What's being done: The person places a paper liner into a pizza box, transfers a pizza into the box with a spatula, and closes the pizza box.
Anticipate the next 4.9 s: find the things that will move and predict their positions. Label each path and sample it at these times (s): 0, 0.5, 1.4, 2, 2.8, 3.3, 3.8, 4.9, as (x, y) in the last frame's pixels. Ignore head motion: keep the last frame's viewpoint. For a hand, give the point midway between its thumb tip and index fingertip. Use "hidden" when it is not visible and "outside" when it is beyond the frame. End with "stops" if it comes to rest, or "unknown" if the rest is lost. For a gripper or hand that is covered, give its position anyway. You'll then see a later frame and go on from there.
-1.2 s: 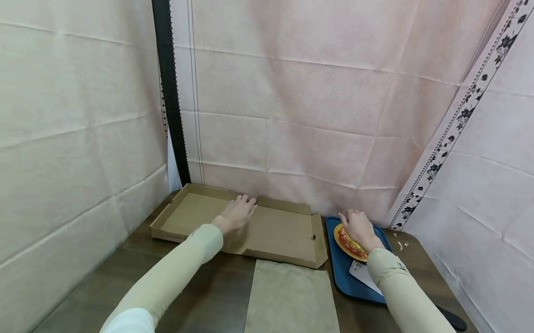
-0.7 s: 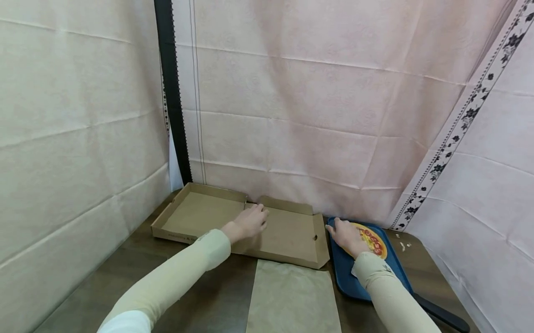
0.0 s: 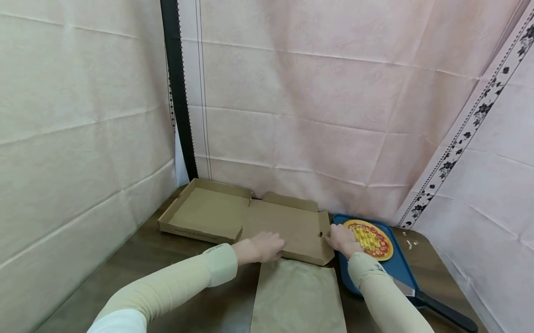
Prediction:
left hand: (276, 255) (270, 269) (275, 269) (275, 270) (275, 269) (275, 269) (279, 265) (275, 256)

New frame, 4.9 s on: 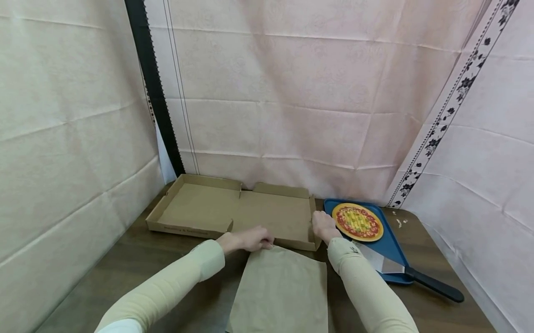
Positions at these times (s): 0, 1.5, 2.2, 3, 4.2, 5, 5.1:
brown paper liner: (282, 291) (271, 256) (273, 239) (271, 232) (266, 223) (258, 218) (258, 217)
left hand: (267, 248) (246, 217) (240, 210) (238, 207) (231, 203) (222, 201) (221, 201)

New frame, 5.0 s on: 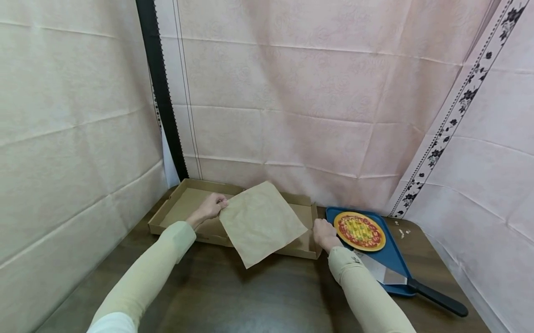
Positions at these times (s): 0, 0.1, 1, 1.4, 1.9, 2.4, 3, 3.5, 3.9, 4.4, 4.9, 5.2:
brown paper liner: (260, 223) (260, 222) (254, 217) (249, 215) (247, 213) (243, 211) (237, 207) (231, 204) (228, 204) (221, 202) (216, 200) (213, 199)
left hand: (224, 205) (223, 206) (217, 204) (213, 204) (209, 204) (205, 203) (199, 202) (192, 200) (188, 200) (183, 200) (177, 201) (173, 202)

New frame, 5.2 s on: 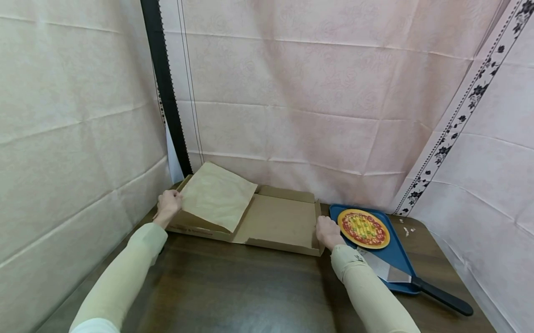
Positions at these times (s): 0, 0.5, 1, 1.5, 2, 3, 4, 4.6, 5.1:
brown paper liner: (216, 195) (212, 197) (209, 199) (209, 199) (209, 203) (212, 205) (208, 208) stops
left hand: (177, 198) (173, 201) (173, 200) (171, 203) (171, 203) (175, 206) (177, 206) (192, 202) (228, 208)

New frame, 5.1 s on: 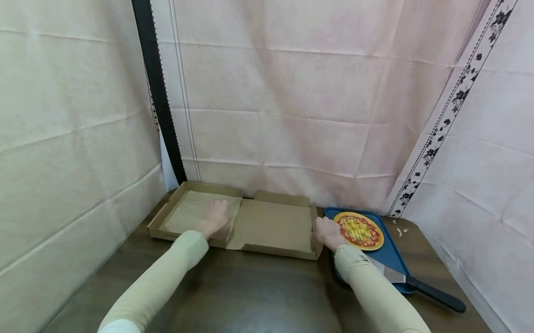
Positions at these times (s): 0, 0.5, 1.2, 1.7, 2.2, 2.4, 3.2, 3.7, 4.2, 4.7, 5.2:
metal spatula with black handle: (408, 280) (408, 280) (408, 280) (408, 280) (417, 276) (421, 275) (415, 272) (409, 266) (401, 261) (399, 251) (392, 241)
left hand: (224, 215) (282, 217) (334, 251) (339, 260) stops
right hand: (315, 230) (331, 213) (359, 215) (395, 263) (415, 280) (417, 277) (410, 279) (406, 275) (394, 269) (386, 261) (380, 258)

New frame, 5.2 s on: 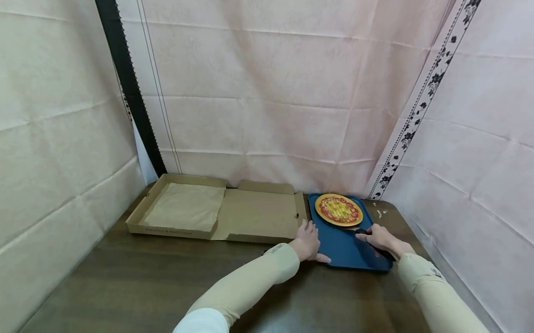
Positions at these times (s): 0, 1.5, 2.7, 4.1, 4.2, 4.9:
metal spatula with black handle: (360, 231) (363, 228) (347, 225) (347, 226) (345, 226) (332, 221)
small round pizza: (339, 210) (343, 204) (328, 201) (327, 202) (325, 202) (312, 199)
right hand: (360, 241) (360, 234) (350, 233) (350, 233) (349, 233) (335, 229)

